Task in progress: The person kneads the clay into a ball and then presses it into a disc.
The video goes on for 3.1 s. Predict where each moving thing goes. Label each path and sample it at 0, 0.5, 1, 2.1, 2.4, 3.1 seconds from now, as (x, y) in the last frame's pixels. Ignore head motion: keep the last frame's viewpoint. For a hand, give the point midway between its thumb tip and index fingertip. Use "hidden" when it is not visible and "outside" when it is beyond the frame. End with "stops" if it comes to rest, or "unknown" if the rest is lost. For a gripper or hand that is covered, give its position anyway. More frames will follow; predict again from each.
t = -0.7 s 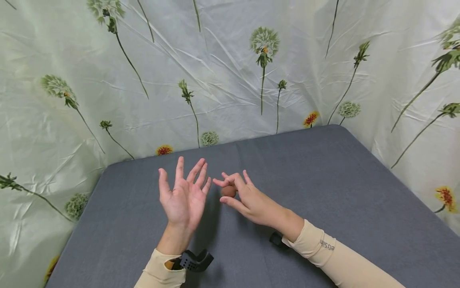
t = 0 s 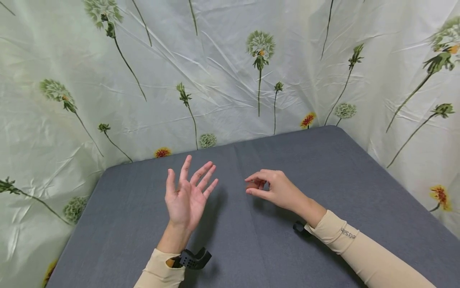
brown clay ball: (259, 183) (274, 178) (284, 181) (275, 186) hidden hidden
left hand: (177, 161) (178, 165) (174, 170) (181, 172) (181, 171) unknown
right hand: (244, 190) (264, 186) (272, 188) (250, 156) (243, 168) unknown

